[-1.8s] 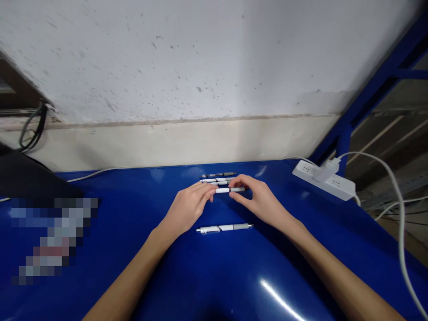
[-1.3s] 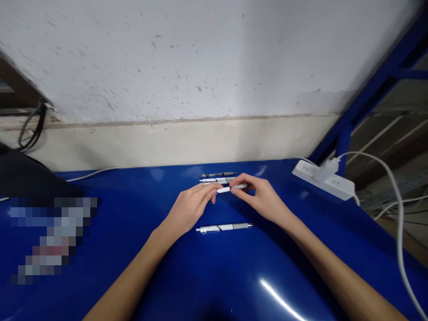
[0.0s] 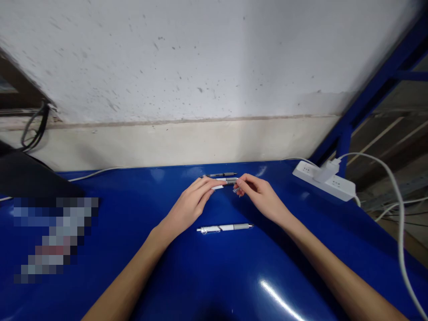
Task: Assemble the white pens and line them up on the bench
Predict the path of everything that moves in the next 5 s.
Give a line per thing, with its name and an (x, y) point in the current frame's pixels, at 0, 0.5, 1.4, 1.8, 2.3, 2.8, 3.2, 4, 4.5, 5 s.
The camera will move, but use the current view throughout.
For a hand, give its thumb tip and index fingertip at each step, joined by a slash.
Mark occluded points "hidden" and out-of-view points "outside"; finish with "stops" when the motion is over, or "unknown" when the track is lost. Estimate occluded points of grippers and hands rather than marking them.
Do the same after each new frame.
white pen barrel: (215, 187) (207, 185) (212, 189) (212, 189) (209, 186) stops
grey pen grip: (237, 189) (253, 178) (247, 181) (248, 181) (255, 181) (249, 179) (257, 173) (251, 177) (243, 188) (250, 174)
thin black ink refill: (229, 185) (236, 172) (229, 176) (229, 174) (235, 172) (230, 174) (233, 172) (230, 178) (230, 183) (230, 179)
left hand: (214, 190)/(228, 185) (208, 187)/(215, 180) (213, 191)/(221, 187) (213, 191)/(221, 187) (211, 189)/(219, 183) stops
right hand: (237, 181)/(236, 190) (253, 167)/(251, 178) (247, 171)/(244, 178) (250, 168)/(248, 178) (255, 163)/(251, 181) (248, 171)/(246, 177) (250, 171)/(248, 170) (244, 176)/(242, 175) (244, 173)/(237, 187) (245, 176)/(243, 173)

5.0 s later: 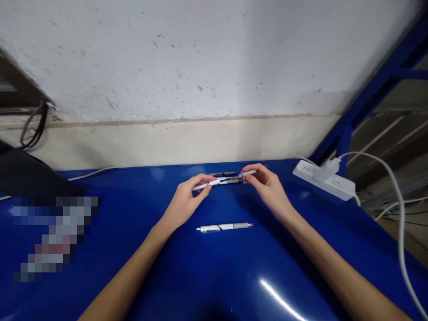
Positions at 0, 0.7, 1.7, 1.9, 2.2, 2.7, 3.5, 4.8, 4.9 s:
white pen barrel: (207, 185) (208, 186) (214, 190) (213, 189) (215, 190) (213, 188) (212, 189) (258, 177) (261, 175)
grey pen grip: (249, 173) (245, 176) (241, 189) (240, 187) (240, 188) (237, 186) (234, 185) (248, 198) (252, 199)
left hand: (212, 185)/(217, 182) (213, 187)/(218, 182) (217, 191)/(224, 187) (216, 190)/(223, 186) (218, 191)/(224, 187) (216, 190)/(222, 186) (220, 190)/(218, 179) (212, 179)/(220, 192) (209, 177)/(216, 190)
right hand: (244, 175)/(243, 172) (241, 178)/(239, 176) (237, 180)/(232, 183) (238, 182)/(233, 182) (240, 177)/(236, 182) (238, 182)/(234, 181) (238, 178)/(235, 181) (264, 158)/(258, 165) (269, 155)/(264, 164)

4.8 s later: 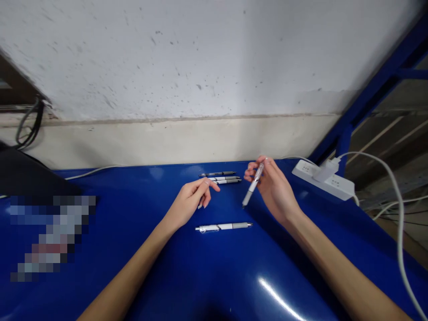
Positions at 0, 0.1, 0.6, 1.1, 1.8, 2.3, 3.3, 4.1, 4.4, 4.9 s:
white pen barrel: (257, 177) (261, 175) (267, 173) (268, 171) (268, 171) (269, 171) (265, 168) (219, 192) (215, 185) (216, 213)
grey pen grip: (247, 198) (251, 199) (248, 194) (250, 193) (250, 192) (251, 191) (252, 193) (241, 200) (239, 187) (238, 213)
left hand: (211, 179)/(219, 191) (208, 177)/(215, 189) (210, 183)/(214, 194) (211, 187)/(215, 197) (212, 189)/(215, 199) (213, 189)/(216, 200) (213, 189)/(218, 193) (220, 191)/(218, 191) (212, 183)/(209, 184) (214, 216)/(215, 216)
right hand: (264, 158)/(257, 165) (269, 155)/(263, 163) (278, 155)/(276, 165) (280, 154)/(278, 160) (280, 155)/(277, 159) (281, 154)/(277, 159) (270, 159)/(271, 162) (234, 183)/(227, 191) (238, 180)/(234, 182) (232, 211)/(232, 215)

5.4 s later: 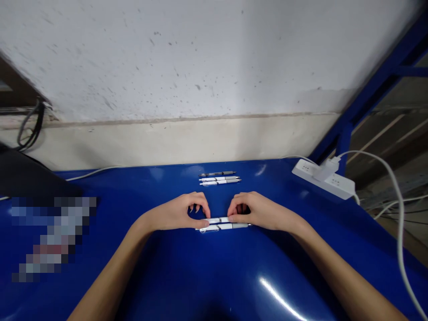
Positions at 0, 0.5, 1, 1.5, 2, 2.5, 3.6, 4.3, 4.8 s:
second grey pen grip: (232, 181) (232, 181) (232, 181) (232, 181) (232, 184) (234, 185) (233, 190) (237, 188) (237, 188)
left hand: (209, 226)/(210, 222) (209, 226)/(209, 222) (206, 196)/(205, 202) (194, 185)/(197, 186) (197, 188)/(200, 188) (205, 187)/(203, 189) (210, 185)/(212, 197) (215, 190)/(218, 189) (215, 190)/(219, 189)
right hand: (230, 220)/(229, 221) (227, 220)/(228, 221) (229, 201)/(229, 208) (246, 184)/(242, 183) (242, 187)/(238, 185) (240, 185)/(238, 187) (233, 187)/(236, 201) (230, 191)/(230, 188) (231, 187)/(228, 190)

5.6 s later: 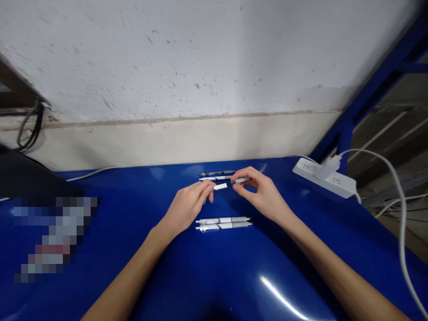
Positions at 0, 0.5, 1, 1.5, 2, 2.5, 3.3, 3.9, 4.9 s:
second white pen barrel: (216, 187) (211, 185) (209, 180) (209, 180) (210, 181) (203, 176) (212, 184) (214, 187) (215, 188)
second grey pen grip: (242, 180) (245, 177) (251, 169) (240, 182) (237, 190) (249, 180) (253, 173) (248, 175) (248, 176)
second thin black ink refill: (231, 184) (230, 180) (230, 178) (230, 178) (229, 179) (232, 171) (227, 169) (224, 173) (223, 174)
left hand: (211, 186)/(212, 200) (213, 187)/(217, 183) (209, 183)/(215, 180) (209, 183)/(215, 180) (210, 184)/(217, 181) (205, 178)/(209, 174) (212, 187)/(218, 184) (213, 189)/(219, 186) (214, 190)/(220, 188)
right hand: (235, 184)/(231, 181) (236, 180)/(236, 174) (243, 170)/(243, 168) (240, 174)/(237, 180) (236, 176)/(234, 190) (248, 167)/(246, 180) (244, 171)/(240, 170) (242, 175)/(237, 173) (241, 174)/(237, 173)

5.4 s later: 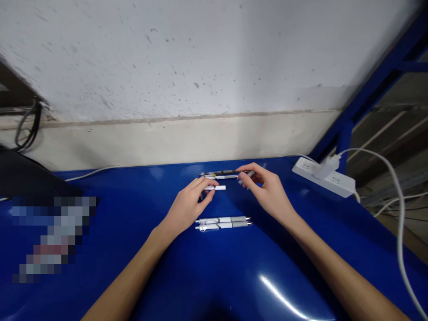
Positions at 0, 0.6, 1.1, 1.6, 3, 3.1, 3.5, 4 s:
second grey pen grip: (247, 176) (247, 176) (247, 176) (247, 176) (244, 181) (244, 182) (254, 184) (253, 183)
second thin black ink refill: (223, 174) (222, 174) (222, 174) (223, 174) (224, 171) (225, 170) (231, 169) (231, 167)
right hand: (241, 174)/(236, 173) (239, 175)/(236, 174) (240, 175)/(236, 174) (240, 175)/(236, 173) (243, 169)/(240, 179) (244, 167)/(240, 181) (255, 159)/(246, 186) (249, 163)/(248, 183)

